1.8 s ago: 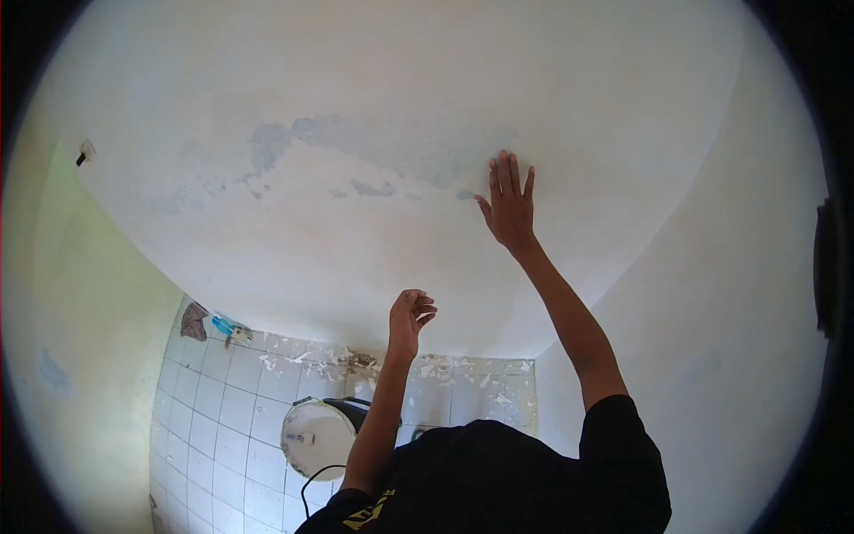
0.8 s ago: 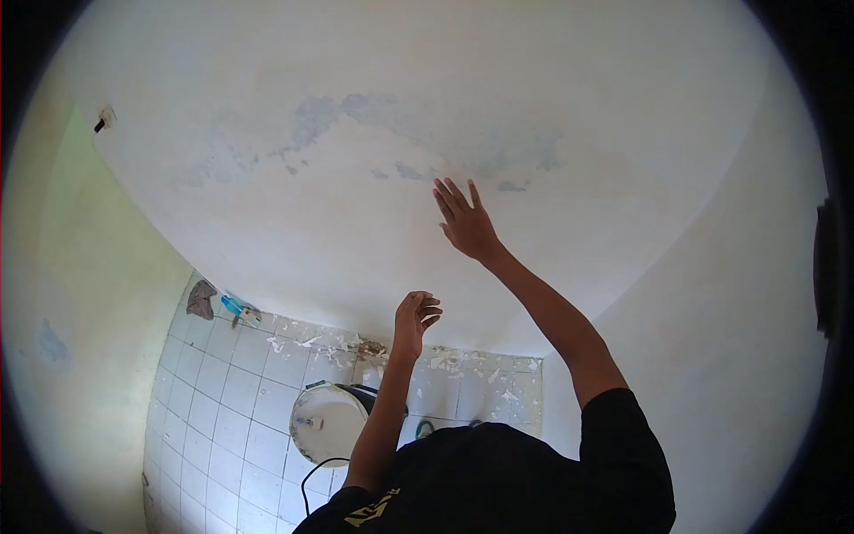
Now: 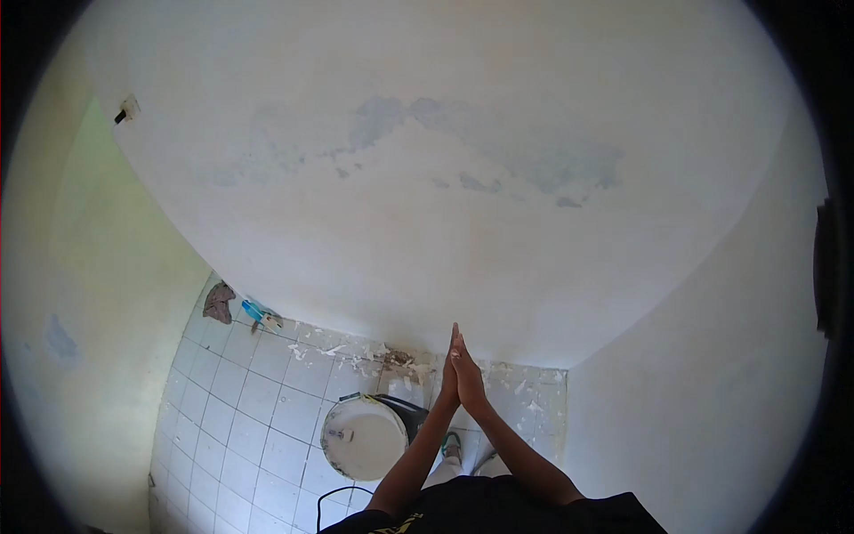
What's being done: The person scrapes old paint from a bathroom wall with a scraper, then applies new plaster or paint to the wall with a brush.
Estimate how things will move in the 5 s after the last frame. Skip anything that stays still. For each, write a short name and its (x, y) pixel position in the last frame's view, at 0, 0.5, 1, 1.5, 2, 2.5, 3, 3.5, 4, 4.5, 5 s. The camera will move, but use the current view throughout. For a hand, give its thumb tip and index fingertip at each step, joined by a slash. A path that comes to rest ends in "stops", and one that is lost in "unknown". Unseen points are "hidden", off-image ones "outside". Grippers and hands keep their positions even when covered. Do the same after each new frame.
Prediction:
putty knife with blue patterned handle: (339, 434) (339, 434) (339, 434) (339, 434) (339, 434) (339, 434) (339, 434) (356, 416) (380, 405) (385, 421) (396, 417)
left hand: (458, 340)/(452, 321) (441, 412)/(452, 397) (343, 461)/(341, 455) (334, 461)/(336, 451) (326, 451)/(323, 439) (327, 444)/(328, 437) (347, 434)/(349, 428) (333, 394)/(338, 394) (337, 384)/(343, 387) (343, 385)/(346, 391) (345, 383)/(346, 391)
right hand: (449, 356)/(459, 337) (470, 442)/(467, 439) (429, 484)/(429, 476) (386, 472)/(406, 467) (382, 472)/(399, 464) (384, 467)/(401, 460) (399, 440)/(419, 431) (354, 414)/(354, 403) (370, 397)/(373, 395) (375, 412)/(378, 411) (385, 415)/(388, 414)

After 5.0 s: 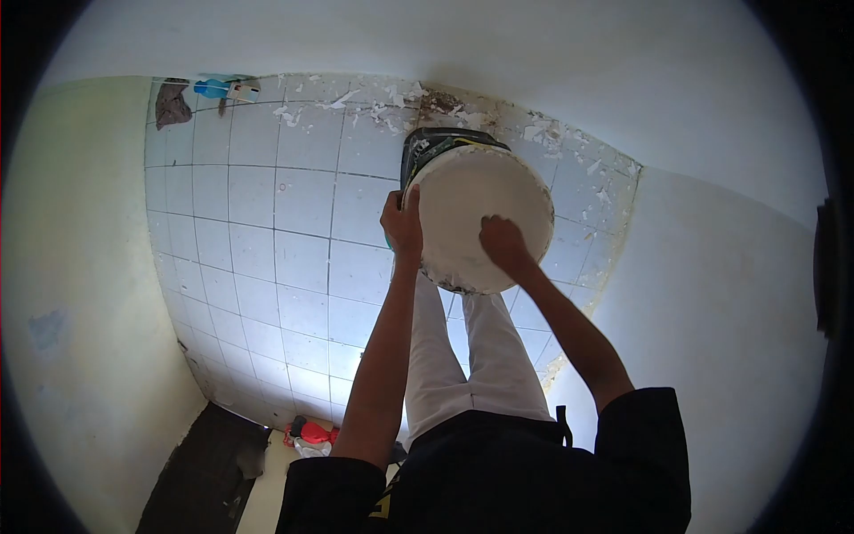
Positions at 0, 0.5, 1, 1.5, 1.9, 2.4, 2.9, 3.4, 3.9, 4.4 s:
putty knife with blue patterned handle: (486, 224) (500, 206) (490, 197) (469, 207) (470, 239) (496, 230) (494, 210) (482, 200) (488, 237) (483, 250)
right hand: (482, 233)/(486, 230) (491, 214)/(494, 210) (483, 202)/(485, 196) (464, 213)/(466, 206) (469, 246)/(472, 235) (495, 231)/(498, 222) (488, 213)/(491, 203) (480, 212)/(478, 199) (492, 239)/(487, 236) (487, 247)/(481, 245)

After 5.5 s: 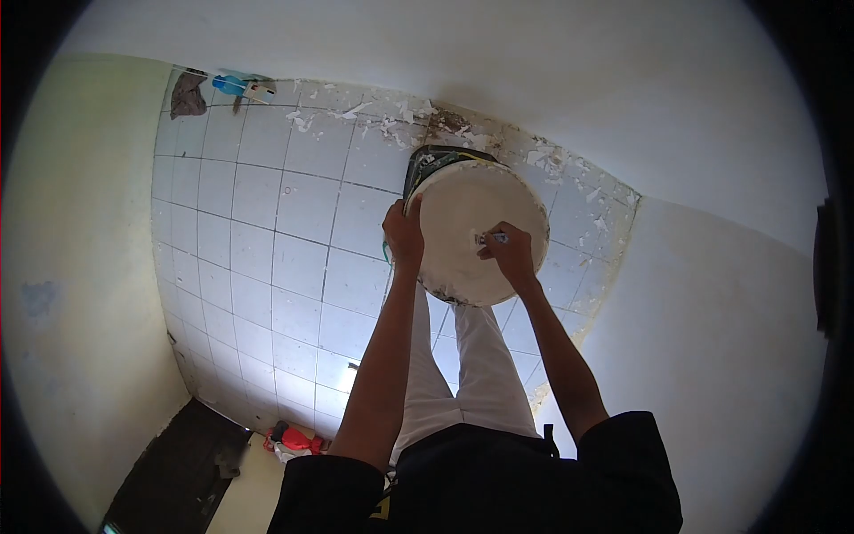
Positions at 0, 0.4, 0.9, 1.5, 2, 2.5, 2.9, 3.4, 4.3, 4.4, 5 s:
putty knife with blue patterned handle: (486, 239) (479, 265) (466, 256) (487, 235) (483, 265) (463, 260) (468, 247) (482, 250) (465, 268) (459, 269) (479, 258)
right hand: (485, 239)/(485, 242) (486, 259)/(485, 263) (469, 256)/(471, 256) (481, 239)/(491, 236) (488, 256)/(486, 263) (462, 260)/(465, 262) (468, 257)/(466, 246) (482, 255)/(493, 249) (467, 268)/(471, 269) (462, 272)/(465, 270) (477, 263)/(483, 259)

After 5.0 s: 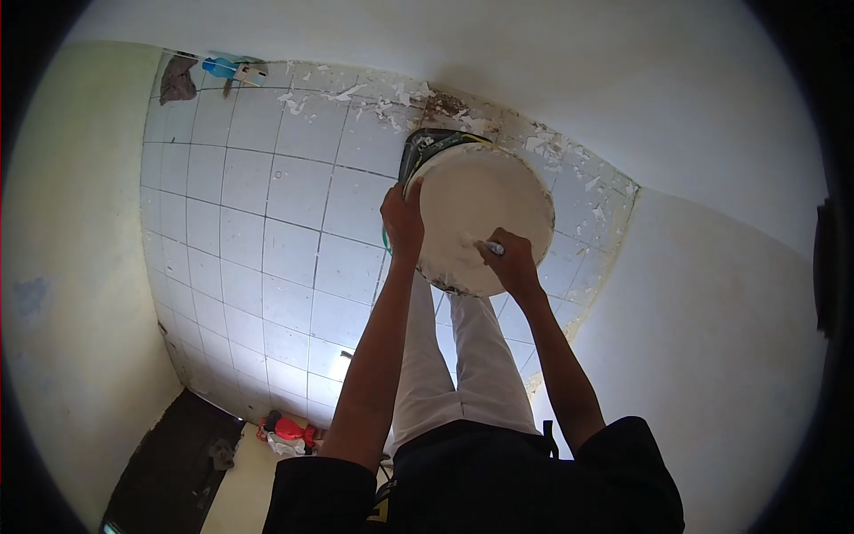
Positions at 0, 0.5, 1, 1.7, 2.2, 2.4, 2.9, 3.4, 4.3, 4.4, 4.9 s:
putty knife with blue patterned handle: (483, 246) (485, 249) (474, 249) (483, 254) (482, 244) (494, 247) (502, 251) (523, 273) (560, 319) (588, 337) hidden
left hand: (419, 180)/(411, 196) (419, 180)/(412, 195) (419, 180)/(411, 195) (420, 180)/(412, 194) (422, 180)/(413, 191) (421, 183)/(413, 189) (419, 192)/(409, 199) (396, 194)/(382, 187) (410, 243)/(415, 254) (423, 229)/(431, 240) (701, 210)/(697, 221)
right hand: (481, 251)/(487, 247) (484, 248)/(490, 252) (469, 260)/(473, 249) (484, 252)/(488, 257) (486, 241)/(486, 243) (503, 247)/(503, 246) (517, 259)/(516, 256) (547, 292)/(540, 282) (575, 341)/(575, 327) (601, 358)/(602, 345) unknown

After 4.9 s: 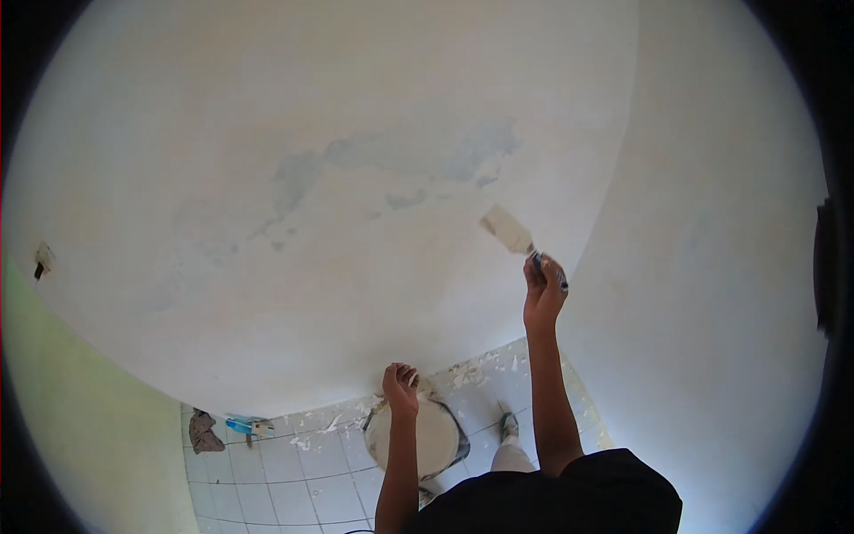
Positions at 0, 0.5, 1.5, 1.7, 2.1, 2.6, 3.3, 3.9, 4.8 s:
putty knife with blue patterned handle: (528, 248) (542, 147) (538, 165) (524, 154) (545, 184) (534, 120) (557, 175) (558, 160) (496, 206)
left hand: (393, 365)/(400, 367) (462, 295)/(468, 297) (476, 297)/(482, 299) (477, 297)/(483, 299) (479, 301)/(484, 304) (492, 291)/(496, 294) (489, 297)/(493, 299) stops
right hand: (547, 264)/(544, 258) (555, 161)/(553, 155) (542, 176)/(541, 172) (531, 165)/(528, 161) (553, 190)/(550, 187) (541, 130)/(538, 125) (564, 184)/(562, 180) (567, 171)/(565, 167) (502, 224)/(500, 213)

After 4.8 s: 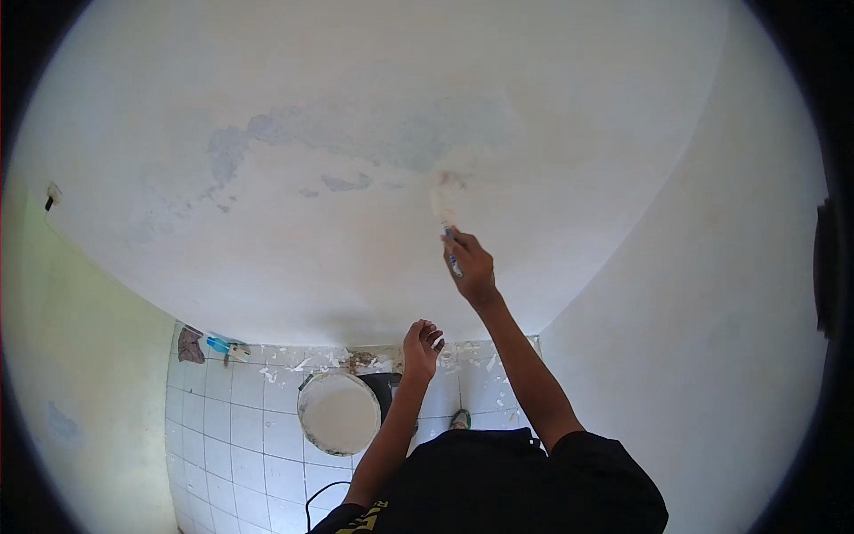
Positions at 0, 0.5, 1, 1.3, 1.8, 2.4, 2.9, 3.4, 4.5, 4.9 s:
putty knife with blue patterned handle: (448, 223) (499, 203) (477, 204) (493, 209) (481, 187) (440, 205) (458, 97) (467, 126) (428, 235) (443, 137)
left hand: (421, 322)/(425, 326) (412, 323)/(417, 326) (410, 321)/(415, 325) (409, 322)/(414, 326) (416, 319)/(421, 324) (411, 316)/(416, 320) (407, 319)/(413, 323) stops
right hand: (450, 248)/(448, 235) (496, 225)/(496, 212) (481, 227)/(479, 213) (490, 233)/(489, 221) (487, 213)/(484, 200) (452, 229)/(443, 215) (466, 142)/(459, 128) (479, 161)/(467, 148) (435, 254)/(431, 246) (450, 178)/(438, 166)

